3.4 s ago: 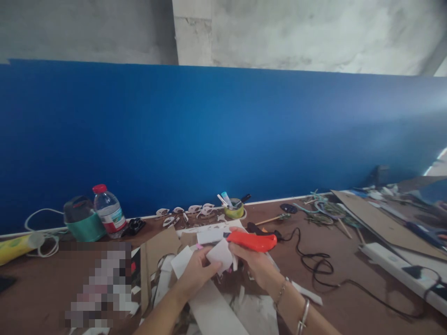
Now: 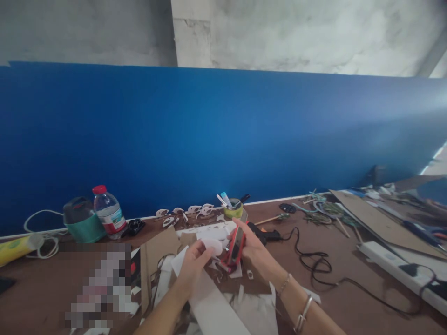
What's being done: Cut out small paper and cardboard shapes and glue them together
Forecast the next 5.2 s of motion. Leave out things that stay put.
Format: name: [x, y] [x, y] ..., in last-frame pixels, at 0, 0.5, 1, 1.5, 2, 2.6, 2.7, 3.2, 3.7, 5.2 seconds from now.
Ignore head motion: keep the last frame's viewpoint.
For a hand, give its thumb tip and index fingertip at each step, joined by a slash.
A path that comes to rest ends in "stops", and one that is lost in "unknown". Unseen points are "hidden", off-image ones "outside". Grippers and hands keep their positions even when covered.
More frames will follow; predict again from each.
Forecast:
small white paper piece: [212, 247] [213, 246] [212, 246] [213, 247] [211, 243] [207, 241] stops
red utility knife: [236, 246] [254, 234] [244, 232] [225, 257] [219, 262] stops
black-handled scissors: hidden [232, 257] [232, 257] [233, 254] [234, 251] [245, 253] [248, 253] [227, 250] [224, 252] [232, 250]
left hand: [216, 247]/[218, 242] [216, 247]/[218, 242] [216, 247]/[217, 245] [216, 249]/[218, 243] [214, 245]/[214, 241] [208, 242]/[210, 241] [208, 242]/[210, 241] [206, 239]/[207, 241] [209, 242]/[211, 241] [211, 242]/[211, 244]
right hand: [241, 248]/[235, 221] [254, 221]/[250, 217] [244, 247]/[238, 220] [231, 248]/[222, 238] [239, 255]/[231, 248] [254, 260]/[241, 249] [255, 261]/[242, 252] [224, 264]/[225, 249] [218, 266]/[215, 251] [227, 264]/[224, 253]

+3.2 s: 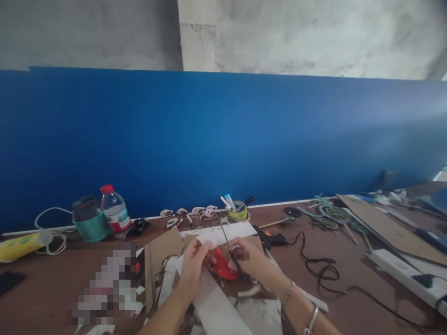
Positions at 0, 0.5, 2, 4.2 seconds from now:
small white paper piece: [209, 240] [211, 241] [212, 240] [215, 248]
left hand: [210, 241]/[211, 243] [213, 244]/[214, 243] [215, 244]/[215, 246] [219, 251]/[219, 251]
right hand: [228, 267]/[229, 252] [222, 268]/[219, 253] [231, 267]/[228, 256] unknown

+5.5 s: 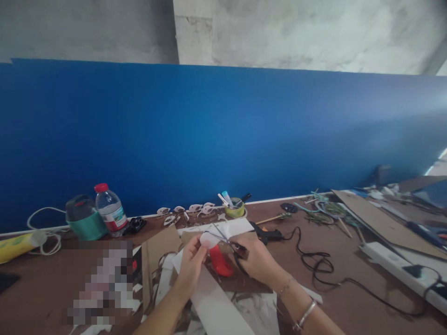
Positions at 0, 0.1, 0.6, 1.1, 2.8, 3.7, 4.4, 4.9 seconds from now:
right hand: [235, 255]/[228, 246] [235, 255]/[228, 249] [234, 255]/[234, 258] [236, 261]/[237, 263] [235, 256]/[234, 257] [236, 258]/[230, 258] [238, 257]/[232, 261] [237, 255]/[232, 256]

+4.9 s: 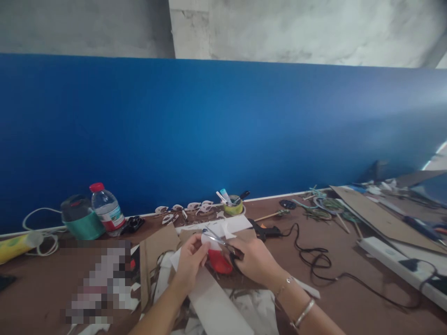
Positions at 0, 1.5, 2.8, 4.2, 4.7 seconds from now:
right hand: [235, 253]/[231, 253] [237, 249]/[235, 254] [230, 257]/[227, 259] [232, 259]/[237, 266] [231, 254]/[229, 256]

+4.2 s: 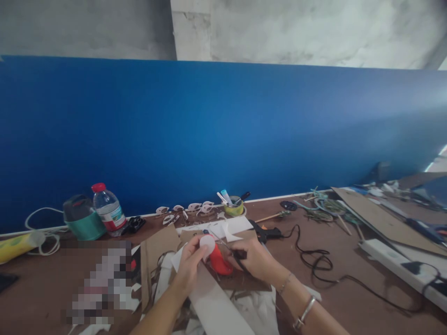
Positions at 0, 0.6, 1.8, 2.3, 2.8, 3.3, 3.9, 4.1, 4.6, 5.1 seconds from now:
left hand: [209, 245]/[210, 240] [209, 240]/[206, 237] [211, 241]/[208, 237] [211, 241]/[208, 237] [211, 242]/[208, 237] [211, 241]/[207, 237] [210, 240]/[208, 236] [208, 239]/[206, 231] stops
right hand: [232, 260]/[238, 268] [231, 255]/[229, 257] [237, 255]/[233, 260] [239, 253]/[234, 256] [238, 254]/[233, 257] [239, 253]/[232, 255] [239, 253]/[235, 256] [242, 251]/[236, 253] [242, 251]/[237, 253] [237, 252]/[234, 256]

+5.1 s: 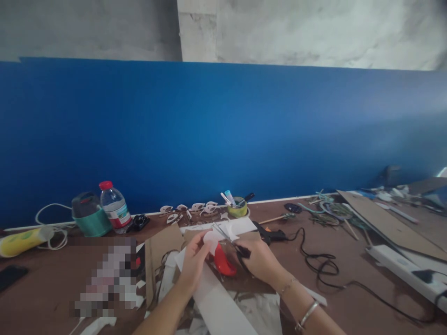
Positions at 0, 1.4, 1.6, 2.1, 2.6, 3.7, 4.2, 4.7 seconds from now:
black-handled scissors: [235, 247] [242, 240] [241, 242] [239, 245] [234, 254] [234, 254] [240, 243] [240, 242]
left hand: [212, 240]/[211, 232] [209, 238]/[211, 244] [209, 238]/[211, 248] [214, 242]/[215, 239] [217, 245]/[220, 240] [218, 245]/[221, 241] [214, 242]/[215, 241] [211, 239]/[212, 240]
right hand: [241, 253]/[238, 258] [243, 245]/[239, 240] [241, 247]/[240, 239] [235, 251]/[233, 243] [229, 262]/[224, 255] [228, 259]/[223, 254] [242, 248]/[242, 245] [243, 250]/[247, 249]

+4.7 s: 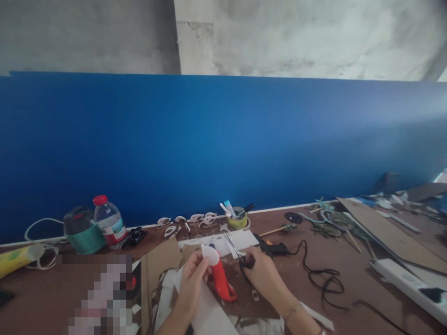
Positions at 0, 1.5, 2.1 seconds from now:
small white paper piece: [210, 254] [220, 262] [217, 261]
black-handled scissors: [240, 257] [244, 254] [242, 248]
left hand: [210, 257]/[211, 256] [219, 266]/[222, 264] [214, 262]/[216, 266]
right hand: [244, 265]/[248, 265] [251, 263]/[246, 251] [235, 279]/[231, 266]

